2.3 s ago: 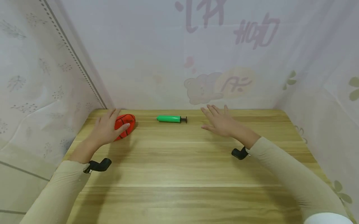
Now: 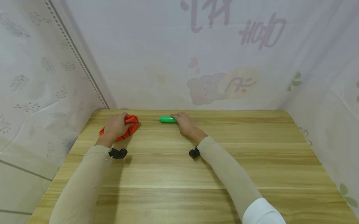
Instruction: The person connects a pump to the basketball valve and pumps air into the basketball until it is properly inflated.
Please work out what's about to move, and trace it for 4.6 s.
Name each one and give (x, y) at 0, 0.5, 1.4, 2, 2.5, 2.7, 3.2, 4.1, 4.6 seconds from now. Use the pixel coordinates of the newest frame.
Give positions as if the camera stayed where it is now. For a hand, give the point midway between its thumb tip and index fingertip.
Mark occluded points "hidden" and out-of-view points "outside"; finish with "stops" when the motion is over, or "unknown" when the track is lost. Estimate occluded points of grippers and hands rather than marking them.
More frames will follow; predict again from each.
orange-red mini basketball: (119, 128) (122, 128) (141, 132) (160, 141) (170, 144) stops
green hand pump with black plunger: (172, 119) (175, 118) (188, 129) (209, 139) (213, 144) (213, 144) (210, 143) stops
left hand: (125, 122) (128, 123) (150, 129) (168, 139) (176, 142) (176, 142) (179, 142) stops
right hand: (169, 118) (173, 117) (185, 128) (205, 140) (209, 144) (209, 144) (208, 144) (205, 145) (205, 146)

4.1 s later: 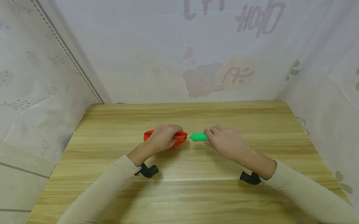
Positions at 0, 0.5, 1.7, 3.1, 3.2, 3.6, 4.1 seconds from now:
orange-red mini basketball: (165, 138) (166, 137) (168, 135) (161, 125) stops
green hand pump with black plunger: (204, 137) (204, 137) (203, 137) (191, 138) stops
left hand: (173, 138) (175, 138) (180, 135) (170, 125) (172, 124) (178, 128) (194, 138)
right hand: (202, 139) (201, 139) (199, 139) (202, 154) stops

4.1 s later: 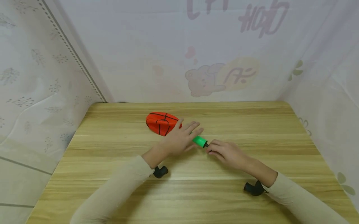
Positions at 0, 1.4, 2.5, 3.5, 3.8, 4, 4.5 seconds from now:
left hand: (196, 137) (199, 143) stops
right hand: (204, 155) (208, 153) (222, 162) (218, 158) (211, 151) (208, 149) (219, 160)

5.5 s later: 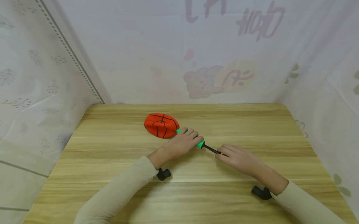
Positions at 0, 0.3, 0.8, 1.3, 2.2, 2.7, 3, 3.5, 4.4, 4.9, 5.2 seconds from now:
right hand: (214, 158) (208, 155) (210, 157) (229, 166) (207, 154) (208, 155) (220, 162) (225, 165) (203, 153) (208, 156) (219, 161)

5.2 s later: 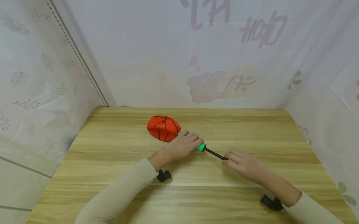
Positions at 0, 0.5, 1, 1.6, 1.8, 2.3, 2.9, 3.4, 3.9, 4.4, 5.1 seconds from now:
right hand: (222, 165) (231, 169) (215, 161) (206, 157) (210, 159) (226, 168) (230, 169) (212, 161) (207, 158) (227, 169) (213, 162)

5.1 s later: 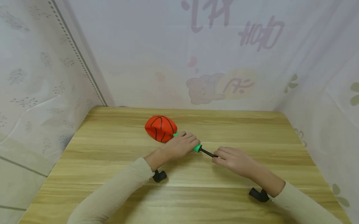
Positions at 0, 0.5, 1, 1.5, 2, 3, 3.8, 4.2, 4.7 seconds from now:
right hand: (211, 162) (202, 157) (216, 164) (223, 167) (204, 158) (222, 166) (207, 159) (201, 155) (219, 162)

